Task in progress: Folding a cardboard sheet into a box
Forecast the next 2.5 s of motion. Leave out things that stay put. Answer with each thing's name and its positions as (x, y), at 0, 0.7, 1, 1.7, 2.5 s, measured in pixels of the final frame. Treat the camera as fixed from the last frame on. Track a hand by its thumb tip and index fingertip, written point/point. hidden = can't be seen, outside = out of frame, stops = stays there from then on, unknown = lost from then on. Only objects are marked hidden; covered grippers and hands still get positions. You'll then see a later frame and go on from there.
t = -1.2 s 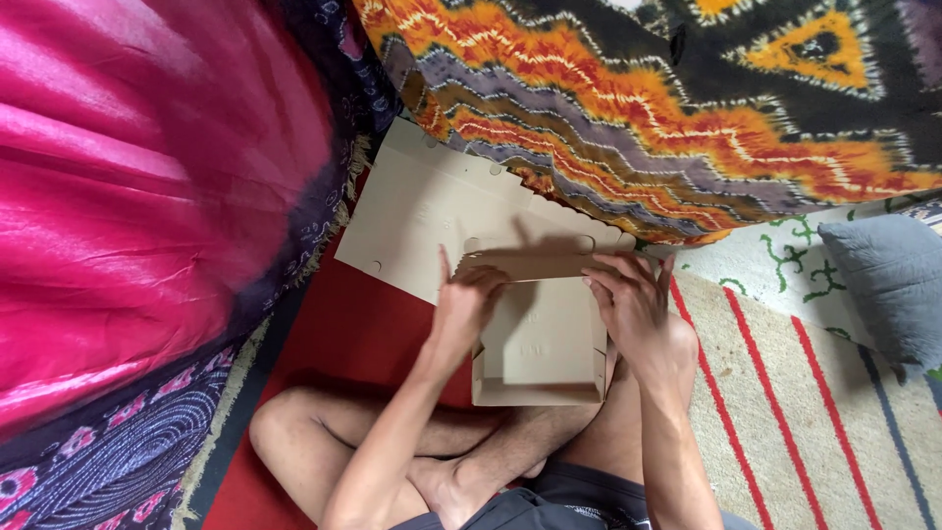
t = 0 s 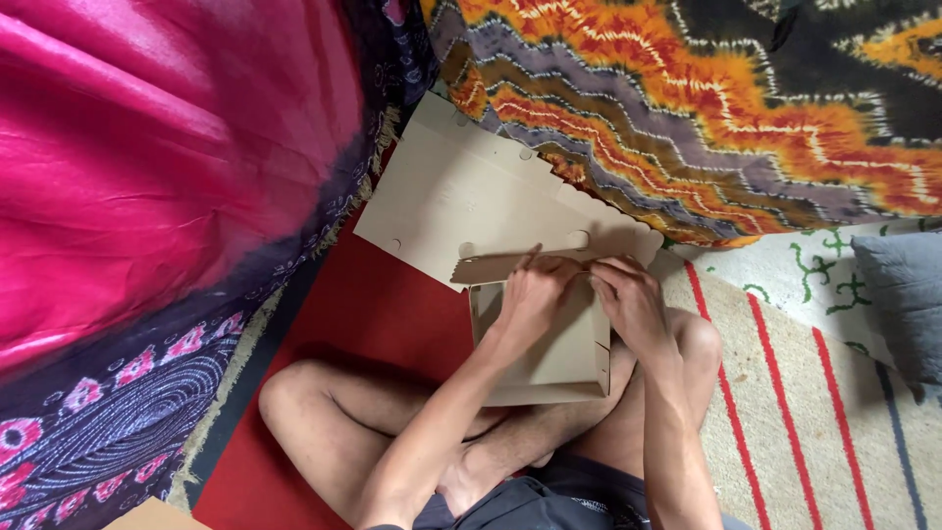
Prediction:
left hand: (572, 280)/(573, 276) (504, 275)/(508, 276) (490, 278)/(495, 275) (560, 281)/(565, 282) (490, 277)/(490, 277)
right hand: (592, 275)/(583, 270) (523, 280)/(520, 270) (569, 277)/(560, 265) (606, 284)/(597, 272) (515, 285)/(508, 268)

